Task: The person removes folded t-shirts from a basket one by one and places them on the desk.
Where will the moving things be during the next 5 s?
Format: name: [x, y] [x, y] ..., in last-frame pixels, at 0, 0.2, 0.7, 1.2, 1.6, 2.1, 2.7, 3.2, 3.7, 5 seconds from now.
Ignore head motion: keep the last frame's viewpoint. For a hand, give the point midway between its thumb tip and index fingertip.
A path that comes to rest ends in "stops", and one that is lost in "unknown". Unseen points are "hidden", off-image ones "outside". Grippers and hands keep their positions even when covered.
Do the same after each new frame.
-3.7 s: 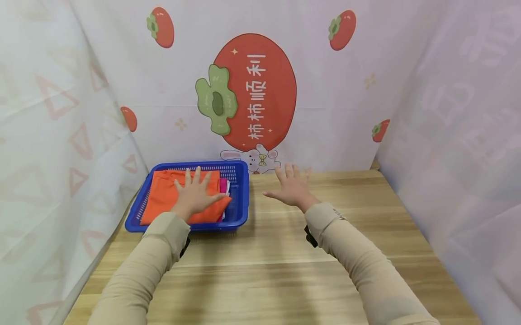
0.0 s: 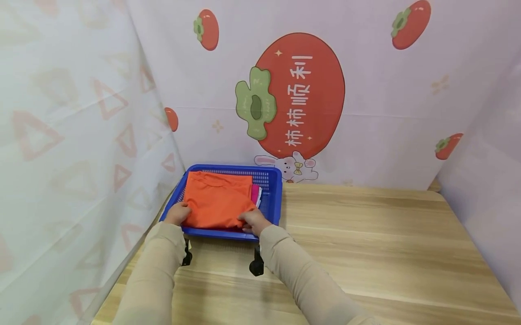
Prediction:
folded orange t-shirt: [217, 200] [217, 200] [220, 199] [220, 199] [219, 198] [218, 198] [218, 199] [220, 198] [234, 197] [302, 200]
left hand: [189, 210] [189, 208] [190, 205] [188, 198] [191, 198] [193, 199] [194, 196] [194, 194] [205, 191] [271, 190]
right hand: [239, 218] [241, 218] [245, 214] [240, 206] [242, 206] [247, 201] [243, 203] [249, 196] [265, 193] [333, 201]

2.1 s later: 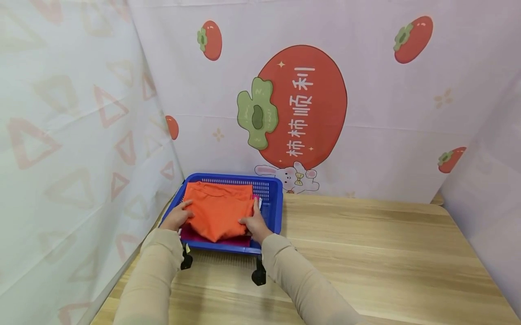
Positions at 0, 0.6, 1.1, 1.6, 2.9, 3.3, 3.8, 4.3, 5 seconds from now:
folded orange t-shirt: [217, 211] [217, 211] [221, 209] [235, 206] [303, 212] [319, 218] [333, 231] [336, 241] [335, 239]
left hand: [191, 209] [192, 206] [192, 204] [204, 202] [271, 202] [288, 208] [304, 217] [306, 230] [304, 233]
right hand: [246, 212] [243, 214] [249, 208] [266, 205] [335, 215] [352, 223] [363, 233] [366, 244] [369, 249]

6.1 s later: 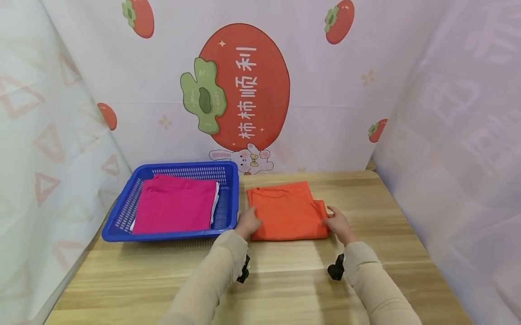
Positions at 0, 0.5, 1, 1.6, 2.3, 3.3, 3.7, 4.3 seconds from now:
left hand: [258, 215] [262, 211] [255, 206] [228, 208] [193, 210] [152, 214] [147, 217] [151, 214]
right hand: [326, 216] [331, 212] [305, 211] [268, 214] [239, 209] [211, 205] [205, 210] [204, 217]

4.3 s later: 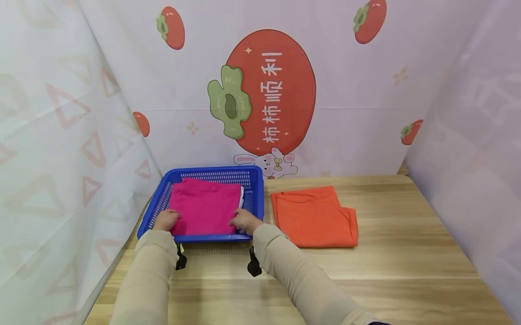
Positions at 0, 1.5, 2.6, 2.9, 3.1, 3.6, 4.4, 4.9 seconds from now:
folded pink t-shirt: [204, 208] [204, 207] [205, 206] [204, 206] [204, 206] [206, 202] [223, 207] [238, 210]
left hand: [179, 216] [179, 211] [180, 205] [179, 203] [181, 201] [180, 197] [195, 204] [211, 207]
right hand: [230, 220] [228, 220] [227, 212] [226, 210] [228, 209] [232, 203] [249, 206] [266, 208]

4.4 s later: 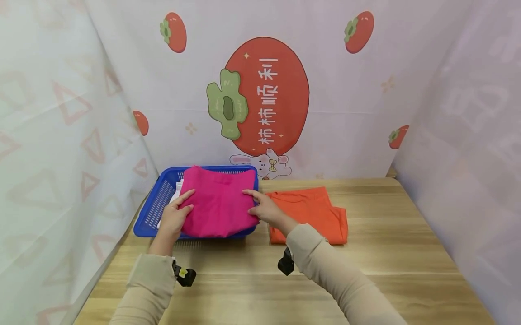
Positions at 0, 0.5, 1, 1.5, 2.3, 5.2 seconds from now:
folded pink t-shirt: [219, 202] [233, 205] [252, 208] [278, 211] [319, 220] [380, 226]
left hand: [192, 199] [207, 202] [225, 205] [254, 206] [295, 212] [357, 229]
right hand: [244, 202] [260, 204] [280, 209] [307, 213] [349, 226] [414, 230]

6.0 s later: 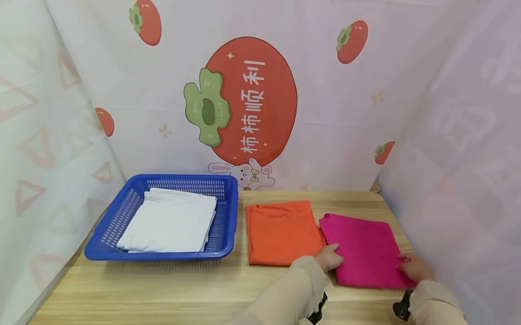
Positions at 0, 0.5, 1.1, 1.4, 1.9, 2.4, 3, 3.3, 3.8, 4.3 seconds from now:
left hand: [342, 256] [338, 256] [305, 247] [302, 245] [288, 244] [267, 238] [231, 229] [214, 228] [189, 224] [168, 219]
right hand: [401, 263] [404, 261] [379, 251] [361, 247] [323, 247] [288, 252] [263, 242] [254, 239] [227, 238] [210, 229]

